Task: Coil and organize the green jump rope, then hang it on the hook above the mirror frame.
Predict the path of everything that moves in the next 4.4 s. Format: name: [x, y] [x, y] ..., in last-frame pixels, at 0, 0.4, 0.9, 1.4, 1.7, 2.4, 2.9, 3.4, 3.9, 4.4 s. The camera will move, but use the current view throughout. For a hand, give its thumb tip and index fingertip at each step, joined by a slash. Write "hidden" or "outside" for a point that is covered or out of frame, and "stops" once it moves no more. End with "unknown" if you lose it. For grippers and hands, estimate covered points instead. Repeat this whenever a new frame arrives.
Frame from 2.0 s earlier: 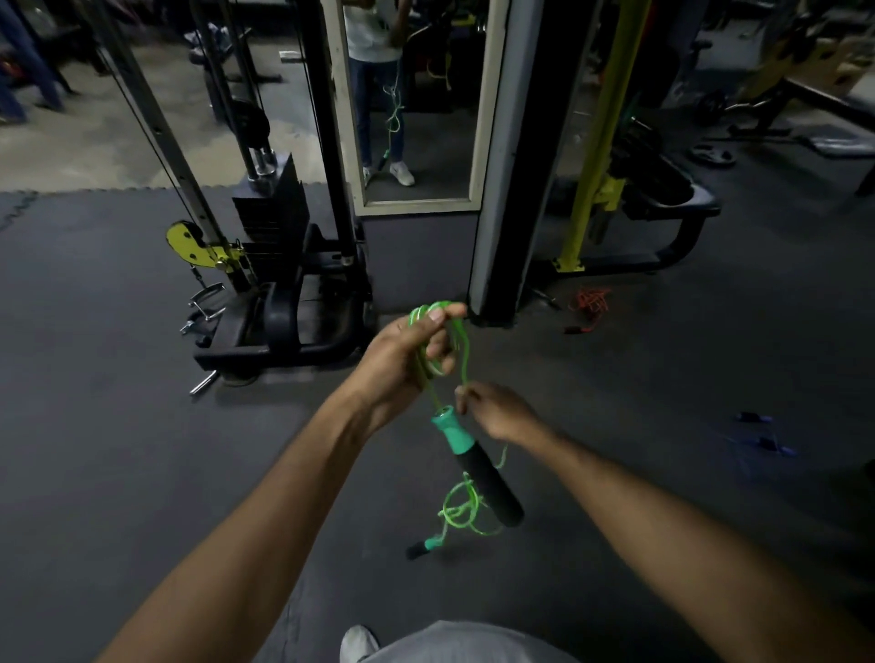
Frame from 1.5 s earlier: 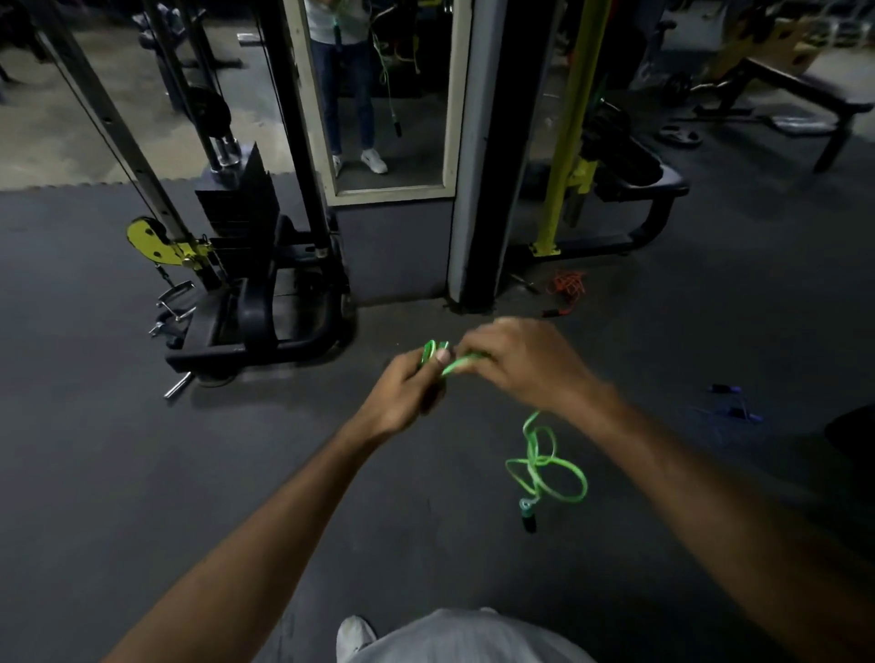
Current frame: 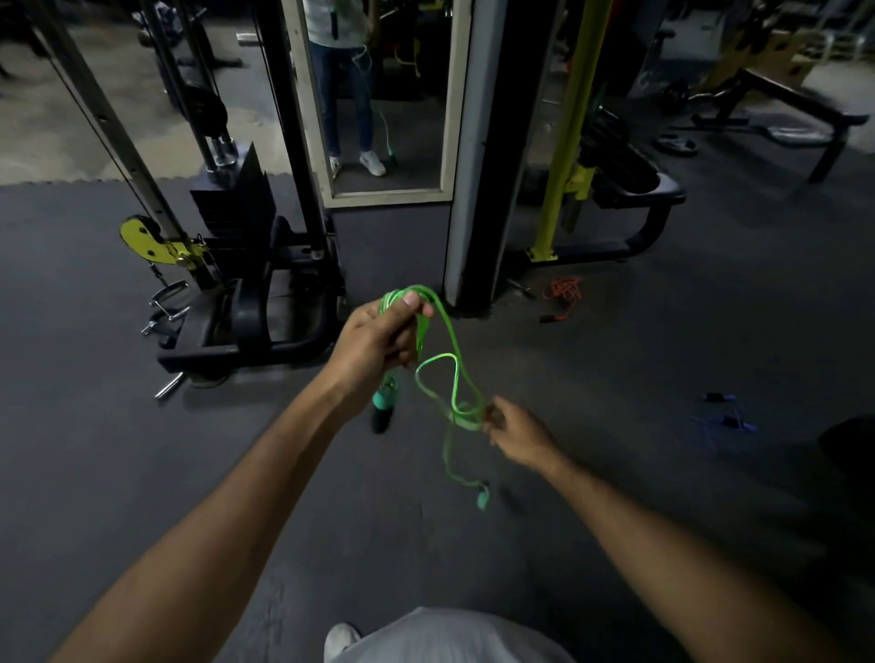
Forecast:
green jump rope: [417, 314] [413, 286] [374, 293] [410, 324] [388, 303] [382, 295] [411, 297] [423, 336] [399, 332] [415, 316]
left hand: [414, 294]/[429, 317] [423, 273]/[438, 297] [398, 295]/[418, 291] [429, 330]/[445, 332] [416, 310]/[425, 302] [414, 303]/[424, 297] [432, 300]/[451, 302] [427, 316]/[445, 367] [427, 335]/[436, 334] [435, 311]/[447, 303]
right hand: [485, 431]/[482, 425] [428, 358]/[449, 324] [399, 390]/[407, 390] [424, 336]/[422, 348] [421, 416]/[423, 420] [413, 400]/[413, 404] [432, 316]/[424, 336] [439, 317]/[443, 315] [419, 414]/[427, 416] [439, 378]/[431, 379]

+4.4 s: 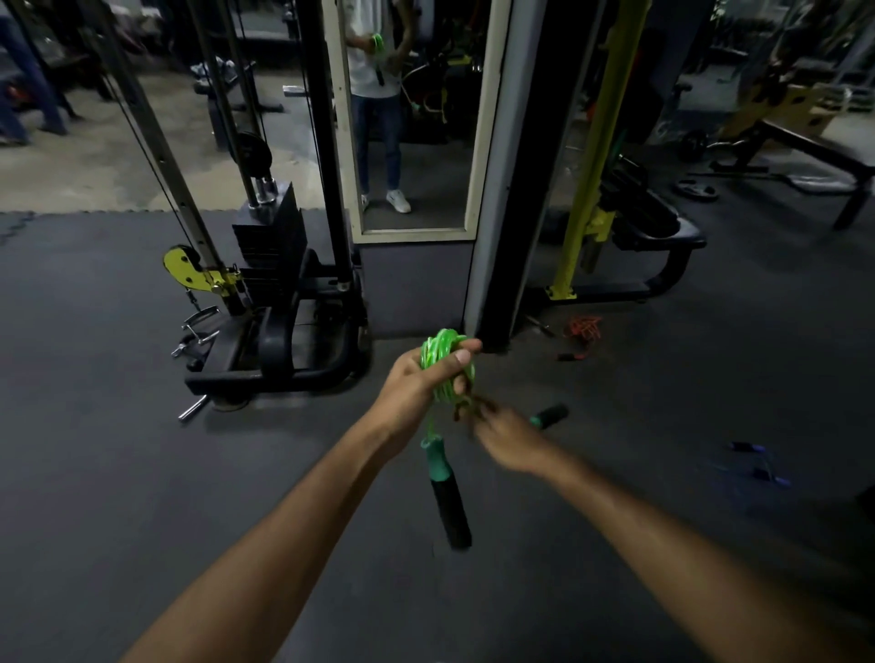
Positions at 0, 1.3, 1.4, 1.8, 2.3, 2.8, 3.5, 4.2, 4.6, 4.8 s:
green jump rope: [444, 355] [411, 334] [407, 312] [442, 176] outside outside outside outside outside outside
left hand: [466, 353]/[477, 346] [424, 353]/[424, 343] [416, 334]/[419, 314] [439, 187]/[436, 175] outside outside outside outside outside outside
right hand: [465, 417]/[456, 417] [422, 342]/[431, 346] [414, 308]/[429, 322] [444, 180]/[447, 185] outside outside outside outside outside outside

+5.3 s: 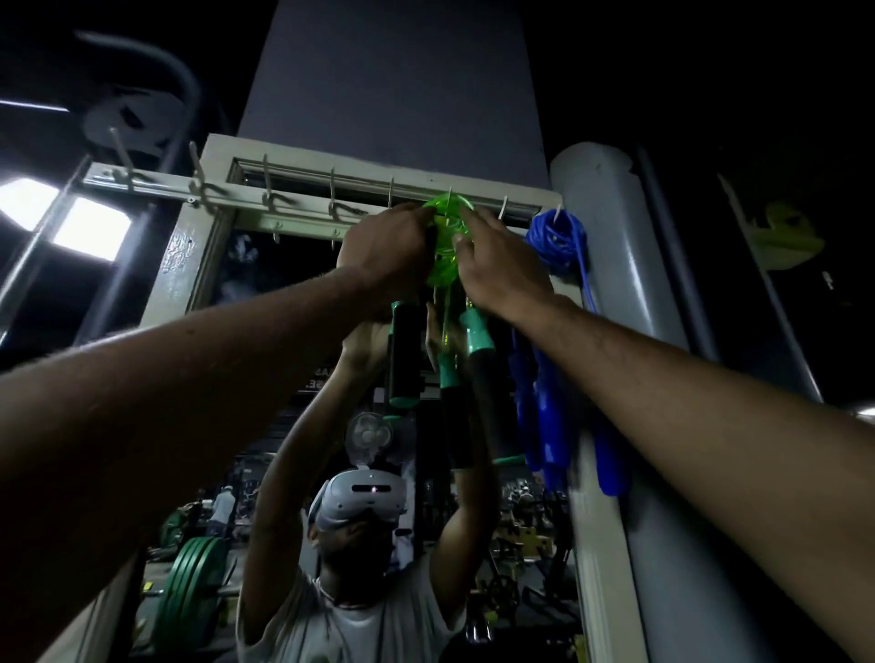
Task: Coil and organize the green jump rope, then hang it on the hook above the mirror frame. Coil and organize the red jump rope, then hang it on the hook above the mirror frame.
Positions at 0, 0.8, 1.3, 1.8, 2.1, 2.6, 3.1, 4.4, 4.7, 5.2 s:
left hand: [433, 226]/[437, 208] [441, 304]/[426, 278] unknown
right hand: [457, 230]/[461, 198] [493, 299]/[481, 268] unknown

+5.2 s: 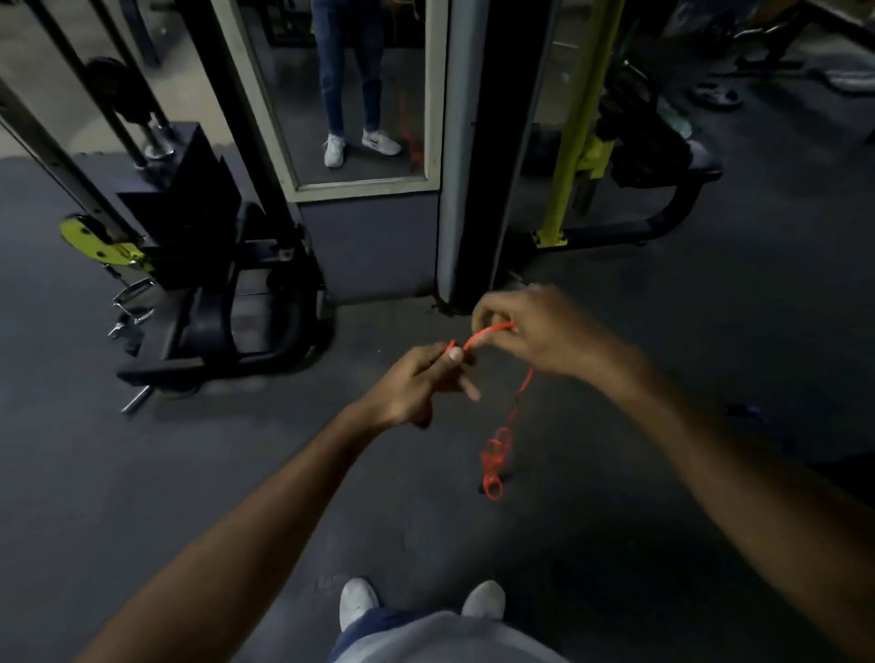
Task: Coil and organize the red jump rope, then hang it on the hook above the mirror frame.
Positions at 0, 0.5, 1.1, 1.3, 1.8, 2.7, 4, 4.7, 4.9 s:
red jump rope: [465, 353] [386, 362] [386, 329] [400, 333] [399, 345] [386, 314] [396, 322] [410, 321] [379, 317]
left hand: [457, 349]/[471, 369] [389, 343]/[400, 313] [396, 317]/[417, 299] [421, 339]/[432, 313] [411, 341]/[434, 329] [402, 323]/[415, 301] [406, 330]/[418, 327] [410, 328]/[432, 325] [390, 322]/[398, 316]
right hand: [470, 337]/[476, 329] [388, 441]/[396, 449] [414, 412]/[415, 439] [413, 446]/[416, 443] [429, 390]/[429, 418] [409, 447]/[418, 457] [424, 358]/[416, 380] [423, 357]/[416, 373] [408, 422]/[416, 426]

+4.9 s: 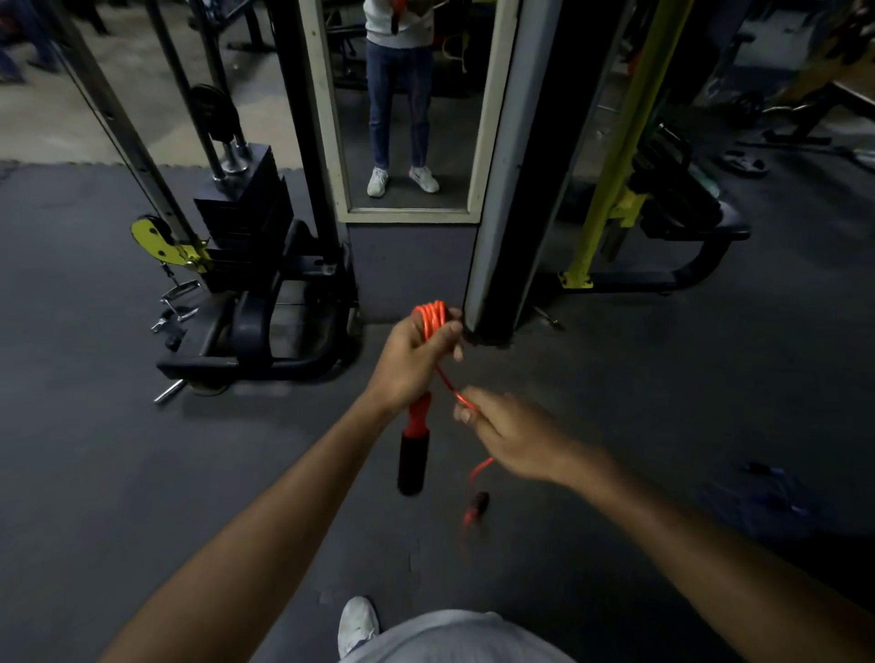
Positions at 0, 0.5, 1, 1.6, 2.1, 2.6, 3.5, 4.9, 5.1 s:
red jump rope: [432, 324] [449, 326] [454, 355] [440, 345] [425, 323] [445, 322] [442, 336] outside outside
left hand: [454, 322]/[459, 320] [465, 318]/[479, 329] [449, 327]/[477, 364] [461, 344]/[469, 355] [447, 323]/[452, 317] [453, 316]/[467, 333] [457, 330]/[465, 347] outside outside
right hand: [460, 415]/[466, 420] [453, 368]/[453, 388] [475, 303]/[473, 303] [454, 392]/[458, 393] [444, 417]/[447, 425] [464, 364]/[458, 384] [464, 376]/[459, 398] outside outside

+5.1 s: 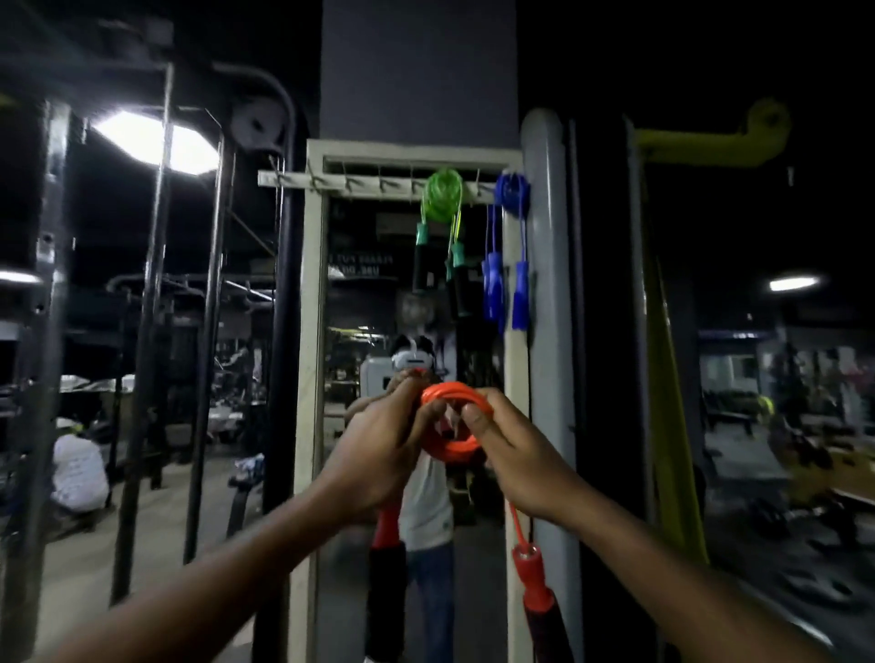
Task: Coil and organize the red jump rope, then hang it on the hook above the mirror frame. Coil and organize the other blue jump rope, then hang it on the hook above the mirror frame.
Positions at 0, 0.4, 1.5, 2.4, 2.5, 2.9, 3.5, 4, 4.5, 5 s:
red jump rope: [453, 420] [424, 273] [380, 193] [377, 204] [377, 203] [375, 200] [376, 203] [396, 223] hidden hidden
left hand: [446, 399]/[449, 413] [419, 253]/[414, 264] [376, 176]/[381, 170] [379, 183]/[377, 177] [380, 189]/[379, 180] [373, 203]/[373, 193] [372, 211]/[373, 178] [438, 297]/[434, 282] outside unknown
right hand: [463, 405]/[446, 400] [435, 256]/[422, 266] [393, 166]/[387, 159] [388, 195]/[390, 165] [387, 200]/[389, 167] [390, 217]/[389, 175] [391, 215]/[389, 177] [462, 271]/[454, 261] [698, 649]/[681, 633] unknown

